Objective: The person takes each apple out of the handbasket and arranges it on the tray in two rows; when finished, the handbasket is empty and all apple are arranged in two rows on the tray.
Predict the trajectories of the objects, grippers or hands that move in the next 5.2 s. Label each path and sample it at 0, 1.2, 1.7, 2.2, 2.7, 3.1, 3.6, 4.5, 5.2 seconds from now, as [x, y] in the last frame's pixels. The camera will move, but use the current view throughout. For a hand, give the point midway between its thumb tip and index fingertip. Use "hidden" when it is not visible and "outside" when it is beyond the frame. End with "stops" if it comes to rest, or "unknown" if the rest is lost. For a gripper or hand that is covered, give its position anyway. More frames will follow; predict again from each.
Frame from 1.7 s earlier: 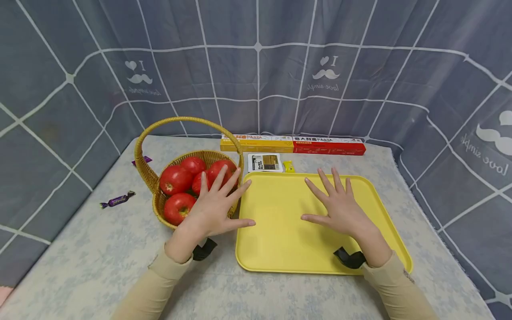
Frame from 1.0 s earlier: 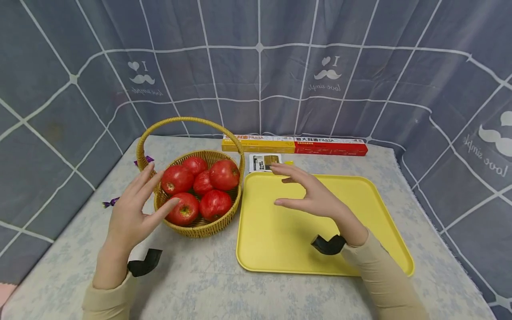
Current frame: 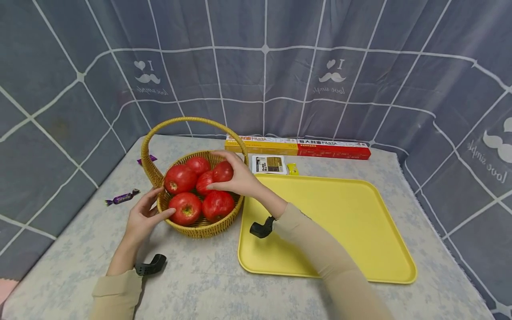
red apple: [224, 174] [220, 175] [220, 179] [222, 185] [251, 185] [270, 167] [264, 177] stops
right hand: [207, 169] [208, 172] [209, 175] [210, 183] [243, 183] [264, 162] [256, 173] [254, 170] [234, 166]

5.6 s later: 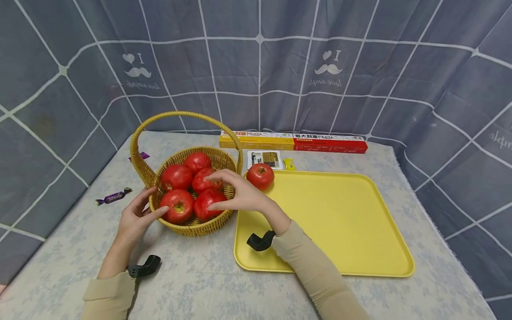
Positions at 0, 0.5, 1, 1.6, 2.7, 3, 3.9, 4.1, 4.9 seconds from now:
red apple: [210, 204] [209, 204] [209, 205] [216, 190] [300, 171] [304, 174] [306, 179] stops
right hand: [206, 194] [200, 206] [200, 207] [206, 190] [298, 155] [303, 158] [312, 150] [299, 145] [200, 171]

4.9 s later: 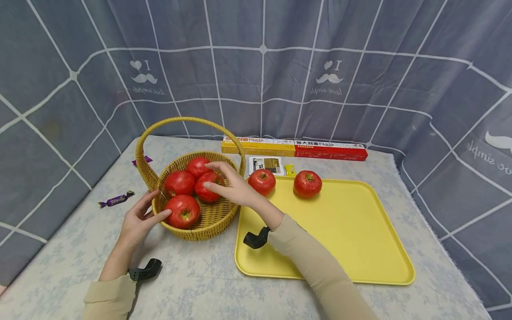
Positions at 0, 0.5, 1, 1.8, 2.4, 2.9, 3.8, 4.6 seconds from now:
red apple: [209, 187] [208, 187] [205, 191] [224, 188] [302, 162] [341, 168] [348, 183] [351, 185]
right hand: [203, 175] [197, 181] [196, 193] [215, 189] [297, 158] [337, 160] [342, 175] [292, 156]

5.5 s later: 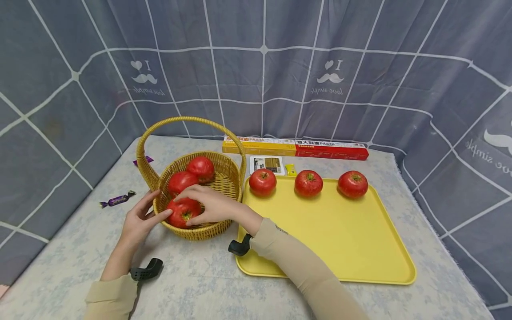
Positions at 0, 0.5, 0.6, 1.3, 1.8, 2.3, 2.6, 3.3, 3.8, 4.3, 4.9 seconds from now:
red apple: [184, 212] [182, 213] [182, 213] [207, 205] [246, 209] [263, 212] [262, 219] [257, 227] stops
red apple: [182, 183] [182, 183] [182, 183] [182, 183] [182, 183] [182, 183] [182, 183] [182, 183] [182, 183] [186, 188] [183, 203]
right hand: [177, 213] [178, 215] [178, 215] [201, 206] [239, 212] [257, 214] [256, 220] [241, 202] [194, 179] [185, 176] [177, 203]

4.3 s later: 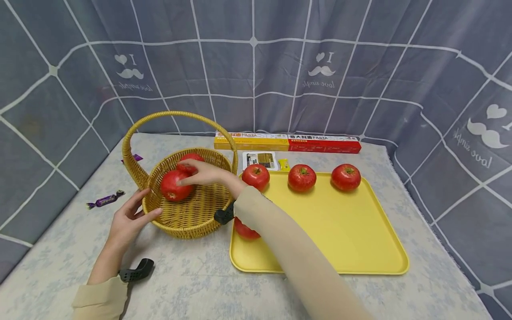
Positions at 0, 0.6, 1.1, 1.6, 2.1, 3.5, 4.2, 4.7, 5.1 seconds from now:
red apple: [176, 186] [173, 202] [174, 211] [191, 200] [265, 199] [311, 226] stops
red apple: [190, 161] [190, 161] [190, 161] [190, 161] [190, 161] [190, 161] [190, 161] [190, 161] [188, 186]
right hand: [175, 174] [167, 202] [169, 212] [187, 203] [261, 200] [293, 200] [202, 168] [180, 170] [183, 178]

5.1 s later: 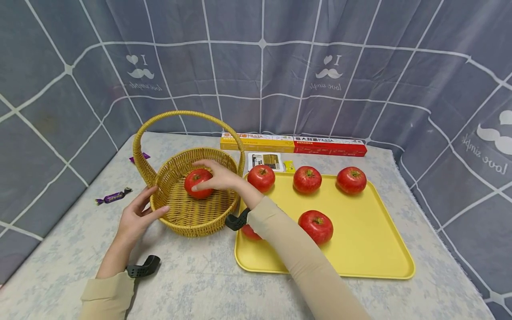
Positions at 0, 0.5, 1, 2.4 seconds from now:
red apple: [198, 183] [197, 193] [197, 206] [361, 207]
right hand: [190, 176] [188, 190] [189, 208] [353, 207]

